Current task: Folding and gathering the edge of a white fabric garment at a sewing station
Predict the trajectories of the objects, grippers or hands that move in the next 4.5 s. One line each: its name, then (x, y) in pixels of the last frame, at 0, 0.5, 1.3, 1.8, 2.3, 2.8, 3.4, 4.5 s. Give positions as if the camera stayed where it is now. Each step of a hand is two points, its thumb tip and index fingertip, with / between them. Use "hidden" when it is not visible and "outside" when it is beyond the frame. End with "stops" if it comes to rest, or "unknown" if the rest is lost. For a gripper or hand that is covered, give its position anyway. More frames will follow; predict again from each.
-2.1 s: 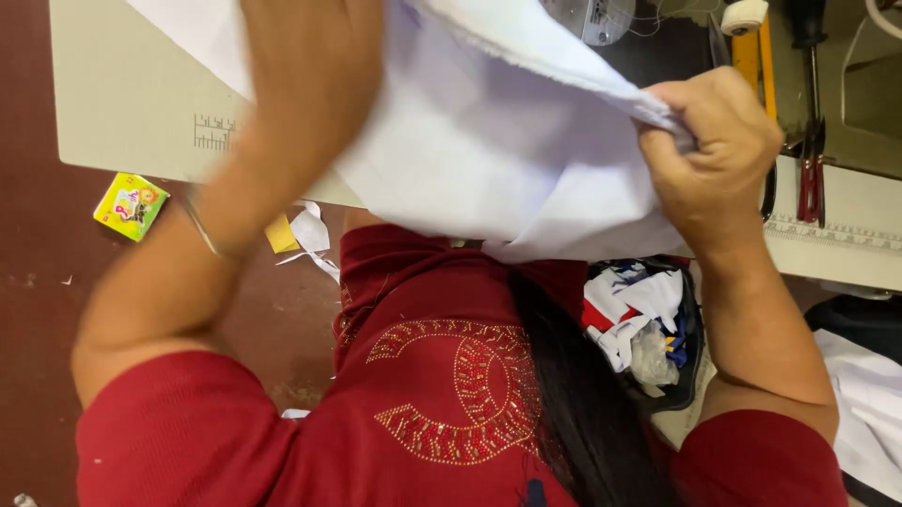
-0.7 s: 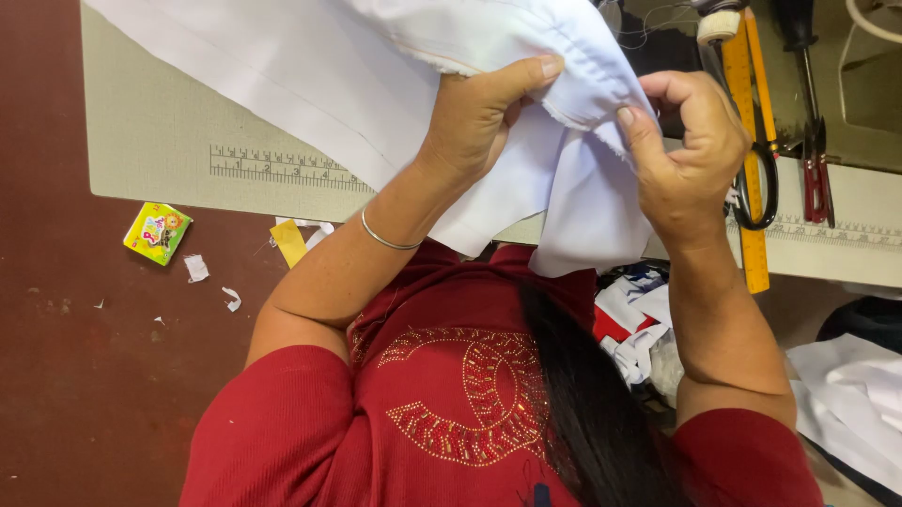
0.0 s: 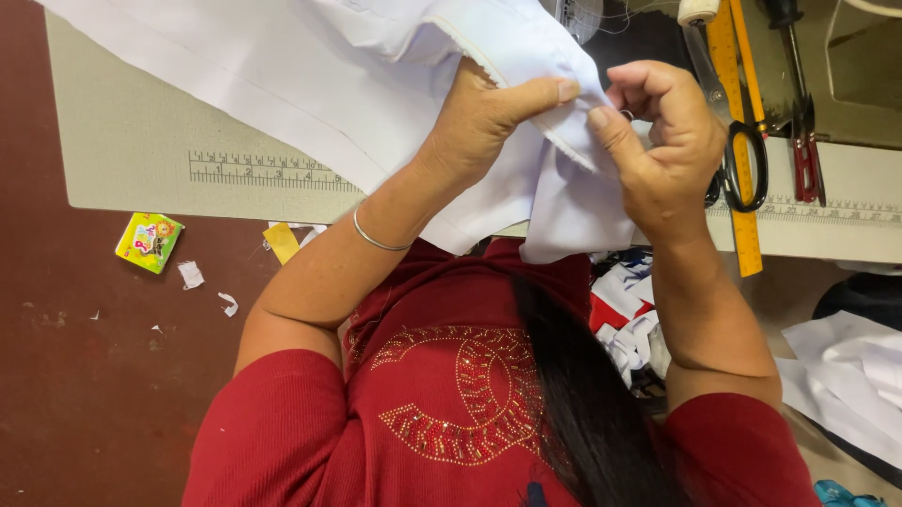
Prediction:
white fabric garment: (409, 85) (403, 87) (399, 90) (398, 90) (398, 90) (399, 97) (392, 108) (378, 119)
left hand: (573, 88)/(560, 68) (578, 89)/(576, 90) (568, 101)/(531, 119) (577, 104)/(534, 123) (573, 108)/(527, 123) (562, 116)/(534, 134) (532, 128)/(513, 145) (511, 138)/(483, 158)
right hand: (596, 103)/(615, 76) (599, 96)/(602, 93) (597, 90)/(598, 98) (606, 93)/(609, 96) (604, 81)/(605, 61) (591, 110)/(587, 117) (574, 149)/(560, 161) (538, 174)/(527, 185)

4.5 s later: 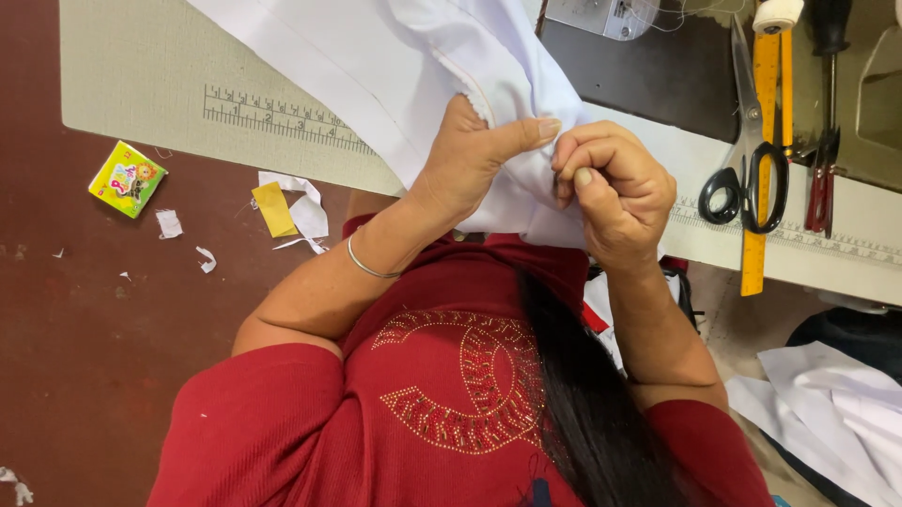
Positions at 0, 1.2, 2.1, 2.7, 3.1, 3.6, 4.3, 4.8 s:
white fabric garment: (423, 85) (397, 82) (395, 82) (403, 82) (391, 90) (367, 71) (371, 79) (444, 167)
left hand: (558, 126)/(526, 143) (510, 108)/(525, 80) (562, 186)/(575, 191) (543, 139)/(547, 148) (537, 193)/(582, 165) (485, 156)/(514, 151) (502, 139)/(502, 129) (467, 91)/(501, 85)
right hand: (581, 168)/(565, 177) (643, 161)/(628, 164) (641, 189)/(632, 194) (662, 199)/(651, 203) (657, 173)/(645, 176) (693, 219)/(683, 216) (584, 176)/(583, 151) (600, 187)/(602, 150)

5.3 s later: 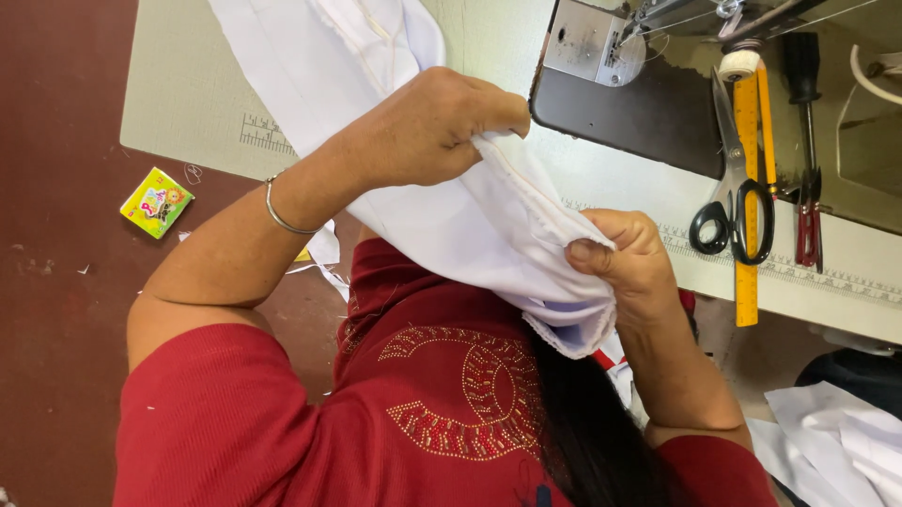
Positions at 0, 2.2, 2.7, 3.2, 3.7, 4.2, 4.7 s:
white fabric garment: (451, 197) hidden (521, 180) (510, 179) stops
right hand: (569, 254)/(553, 241) (730, 368)/(759, 374) (639, 138)/(640, 135) (624, 134)/(619, 145) (627, 141)/(632, 132) (616, 143)/(616, 146) (601, 171)/(596, 179)

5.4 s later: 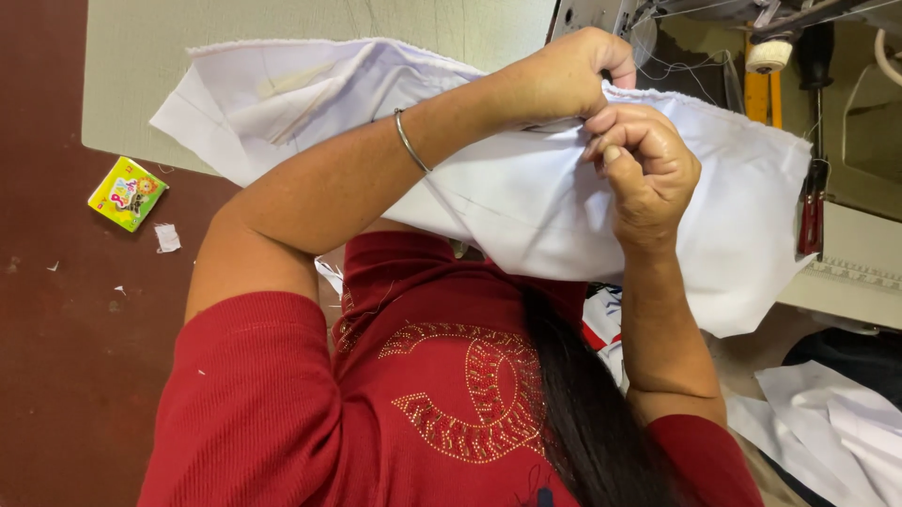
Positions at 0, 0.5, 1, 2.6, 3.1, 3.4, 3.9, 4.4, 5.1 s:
white fabric garment: (507, 176) (505, 174) (510, 191) (525, 180) (521, 179) (527, 181) (516, 188) (511, 169) (449, 116)
left hand: (593, 120)/(621, 102) (610, 120)/(566, 102) (594, 168)/(581, 148) (568, 132)/(554, 112) (566, 132)/(556, 115) (574, 135)/(556, 117) (571, 143)/(575, 137) (495, 121)/(495, 108) (606, 97)/(603, 153)
right hand: (610, 143)/(599, 160) (639, 150)/(637, 150) (633, 163)/(628, 165) unknown

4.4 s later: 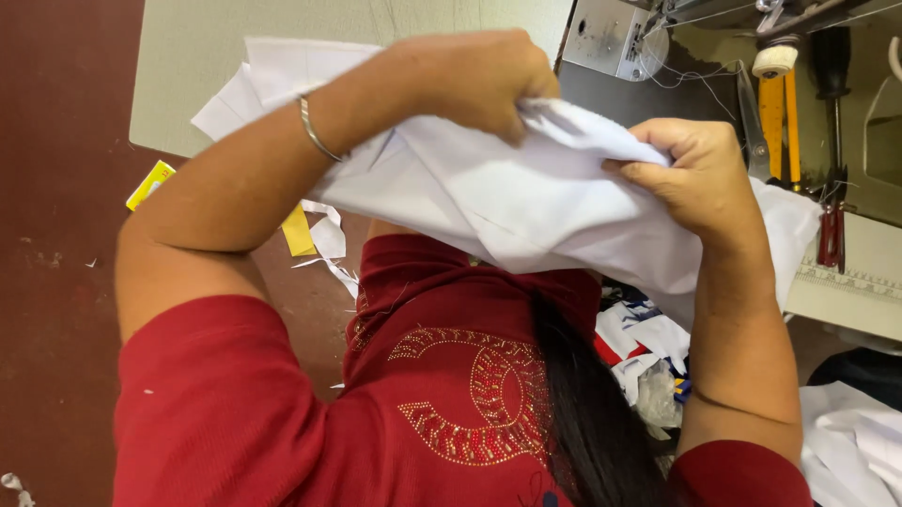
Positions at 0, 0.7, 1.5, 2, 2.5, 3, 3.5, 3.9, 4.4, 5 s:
white fabric garment: (521, 176) (461, 123) (458, 144) (463, 143) (459, 141) (455, 127) (435, 132) (432, 143) (431, 149) (413, 154)
left hand: (507, 129)/(507, 118) (610, 106)/(609, 161) (615, 118)/(611, 113) (615, 154)/(615, 148) (608, 175)/(604, 168) (590, 186)/(590, 145) (575, 181)/(583, 148) (552, 211)/(561, 209) (540, 233)/(608, 212) (564, 252)/(582, 251)
right hand: (614, 167)/(610, 149) (627, 151)/(610, 148) (613, 178)/(621, 167) (634, 135)/(628, 140) (640, 141)/(636, 164) (609, 154)/(612, 169) (640, 169)/(627, 181) (615, 197)/(607, 200) (641, 189)/(634, 198) (654, 249)/(641, 251)

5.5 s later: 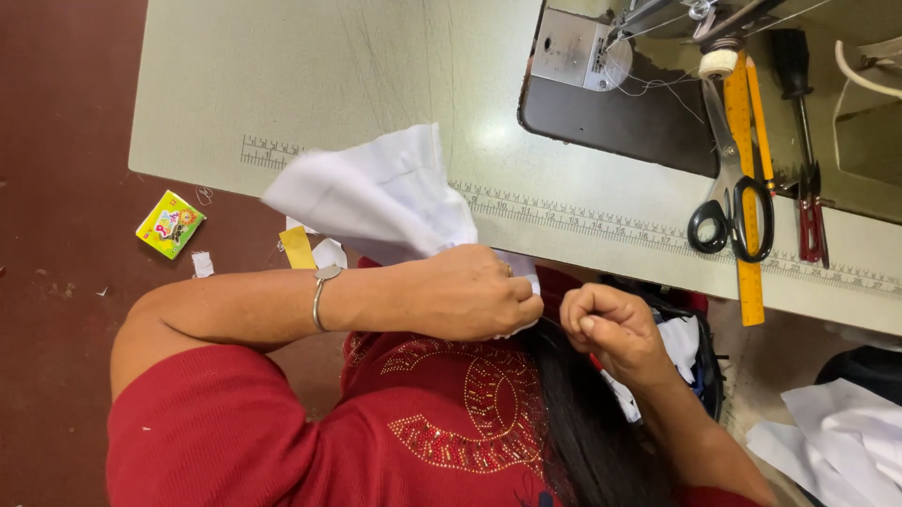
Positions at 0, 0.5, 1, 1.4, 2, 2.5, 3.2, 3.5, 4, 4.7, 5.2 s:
white fabric garment: (402, 211) (458, 258) (471, 273) (469, 273) (464, 272) (455, 260) (580, 220) (591, 197) (563, 185) (583, 190) (584, 189)
left hand: (517, 310)/(513, 305) (485, 325)/(495, 316) (470, 338)/(497, 330) (462, 330)/(483, 330) (470, 330)/(490, 328) (504, 286)/(518, 269) (446, 102)/(437, 99) (471, 87)/(466, 90) (396, 92)/(395, 104) (594, 139)/(590, 121) (596, 150)/(570, 136)
right hand: (581, 321)/(580, 330) (548, 327)/(539, 333) (534, 344)/(530, 345) (551, 346)/(548, 356) (542, 323)/(538, 327) (530, 334)/(554, 268) (807, 156)/(831, 167) (626, 152)/(655, 87) (633, 94)/(629, 102) (610, 123)/(628, 75) (642, 102)/(662, 88)

